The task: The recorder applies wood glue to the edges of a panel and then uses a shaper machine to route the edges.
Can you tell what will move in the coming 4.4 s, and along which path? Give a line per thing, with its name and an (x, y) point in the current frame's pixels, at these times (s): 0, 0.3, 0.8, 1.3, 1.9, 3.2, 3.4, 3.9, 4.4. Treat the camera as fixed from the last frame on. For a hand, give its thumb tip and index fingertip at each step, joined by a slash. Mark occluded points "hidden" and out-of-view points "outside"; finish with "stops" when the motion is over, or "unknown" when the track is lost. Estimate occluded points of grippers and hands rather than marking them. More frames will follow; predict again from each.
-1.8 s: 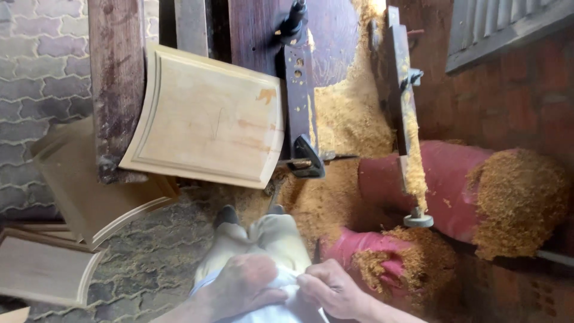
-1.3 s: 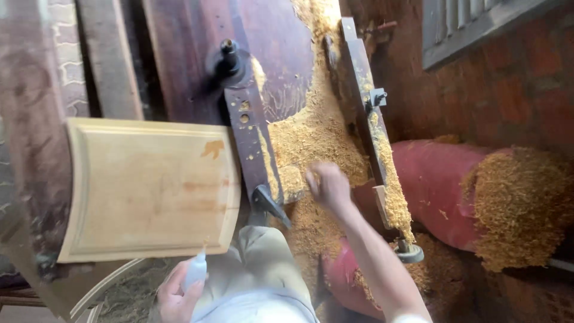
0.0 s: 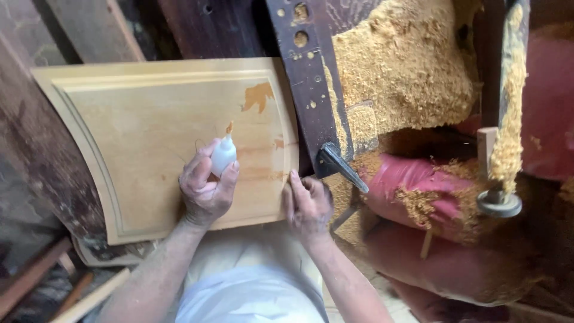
small white glue bottle: (223, 155) (221, 158) (220, 157) (257, 194) (276, 188) (264, 228) (279, 249) (227, 200) (257, 179)
left hand: (234, 163)/(224, 159) (233, 165)/(224, 156) (232, 163)/(223, 150) (259, 207)/(251, 199) (279, 197)/(272, 195) (267, 240)/(266, 219) (278, 263)/(282, 237) (233, 210)/(226, 192) (260, 192)/(253, 187)
right hand: (286, 187)/(293, 171) (256, 203)/(302, 166) (249, 213)/(280, 169) (263, 222)/(299, 191) (273, 213)/(285, 189) (284, 230)/(286, 217) (282, 262)/(280, 241) (280, 219)/(270, 216) (267, 223)/(261, 226)

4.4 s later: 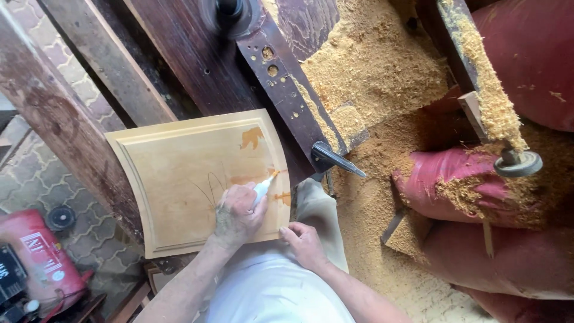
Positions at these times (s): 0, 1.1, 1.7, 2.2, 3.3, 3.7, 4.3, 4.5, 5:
curved light wooden panel: (205, 181) (205, 181) (205, 181) (205, 181) (222, 181) (209, 157) (210, 147) (209, 144) (204, 137)
small white glue bottle: (260, 190) (246, 145) (271, 196) (336, 225) (395, 81) (390, 97) stops
left hand: (264, 200)/(257, 197) (250, 152)/(244, 151) (273, 207)/(268, 188) (325, 228)/(327, 203) (257, 136)/(236, 124) (232, 91)/(210, 91) (216, 80)/(200, 87) (214, 76)/(200, 81) (212, 65)/(196, 74)
right hand: (283, 230)/(280, 234) (281, 226)/(279, 224) (295, 217)/(302, 203) (326, 233)/(335, 217) (404, 133)/(430, 118) (248, 209)/(248, 188) (240, 190)/(229, 168) (234, 183)/(223, 165) (220, 175)/(219, 155)

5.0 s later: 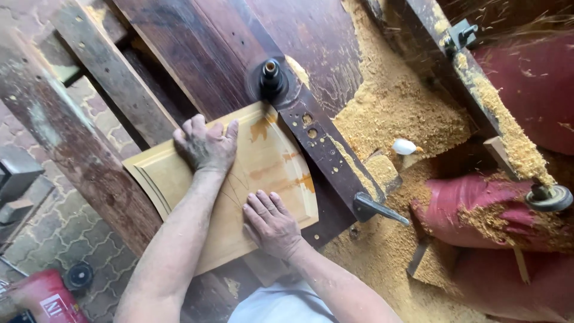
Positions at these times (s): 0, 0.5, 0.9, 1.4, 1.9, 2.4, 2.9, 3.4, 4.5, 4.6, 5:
curved light wooden panel: (226, 186) (221, 182) (216, 176) (215, 174) (215, 172) (214, 171) (213, 167) (209, 164) (199, 152) stops
left hand: (238, 125)/(223, 132) (234, 118)/(216, 124) (233, 113)/(213, 120) (231, 107)/(208, 115) (223, 104)/(202, 110) (214, 100)/(197, 105) (204, 95)/(191, 101) (197, 91)/(186, 95) (225, 231)/(200, 224) stops
right hand: (247, 225)/(247, 206) (243, 218)/(243, 201) (241, 213)/(240, 197) (239, 212)/(239, 196) (237, 215)/(241, 195) (238, 215)/(240, 192) (238, 205)/(239, 184) (237, 195)/(237, 175) (230, 181)/(229, 159) (230, 188)/(227, 160) (230, 187)/(225, 159)

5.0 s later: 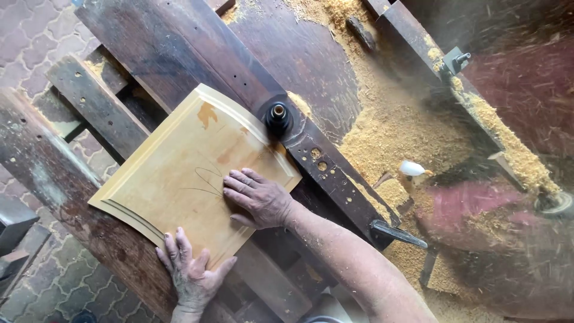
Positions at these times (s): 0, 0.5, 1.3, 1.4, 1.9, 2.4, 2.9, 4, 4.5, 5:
curved light wooden panel: (196, 180) (194, 178) (187, 177) (188, 177) (188, 173) (187, 172) (185, 170) (162, 176) (171, 221) (248, 292)
left hand: (233, 261)/(207, 257) (235, 257)/(210, 255) (236, 253)/(210, 250) (237, 251)/(211, 250) (236, 249)/(210, 247) (236, 247)/(210, 248) (236, 245)/(209, 245) (223, 242)/(194, 243) (165, 195)/(138, 198) (239, 258)/(209, 261)
right hand: (234, 218)/(227, 188) (231, 214)/(222, 183) (219, 210)/(212, 179) (219, 211)/(212, 178) (219, 208)/(212, 175) (219, 206)/(212, 173) (216, 204)/(210, 171) (198, 205)/(187, 168) (201, 266)/(195, 228) outside

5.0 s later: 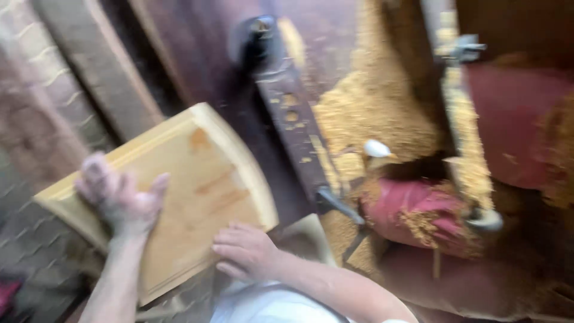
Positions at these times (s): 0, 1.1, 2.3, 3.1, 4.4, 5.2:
curved light wooden panel: (166, 202) (190, 210) stops
small white glue bottle: (377, 149) (390, 274) outside (374, 310) (284, 219) (285, 217)
left hand: (167, 178)/(133, 177) (386, 269)/(373, 270) outside (375, 303)/(361, 307) (290, 221)/(296, 228) (290, 219)/(298, 223)
right hand: (222, 268)/(217, 247) (390, 267)/(385, 252) (403, 305)/(413, 315) (381, 290)/(396, 285) (343, 201)/(343, 193) (346, 193)/(343, 192)

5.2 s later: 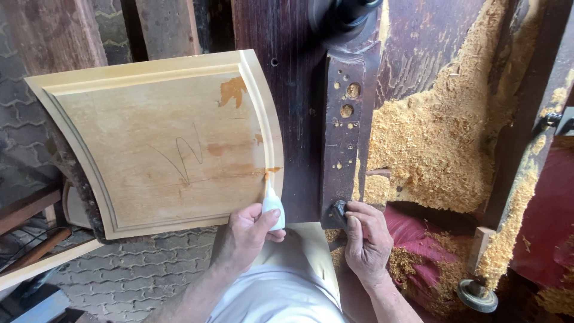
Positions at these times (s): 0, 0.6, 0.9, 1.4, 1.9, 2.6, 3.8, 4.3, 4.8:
small white glue bottle: (273, 211) (284, 178) (290, 174) (281, 174) (227, 166) (292, 204) (282, 211) (227, 168) (218, 166)
left hand: (276, 211)/(282, 217) (285, 178)/(294, 183) (292, 174)/(300, 180) (284, 177)/(292, 178) (226, 172)/(233, 167) (296, 207)/(296, 214) (285, 213)/(291, 219) (232, 176)/(231, 178) (225, 174)/(224, 171)
right hand: (351, 216)/(349, 213) (351, 217)/(352, 210) (353, 215)/(352, 212) (377, 198)/(372, 195) (412, 106)/(421, 109) (424, 113)/(427, 111) (388, 166)/(391, 165) (281, 166)/(279, 159) (283, 183)/(283, 159)

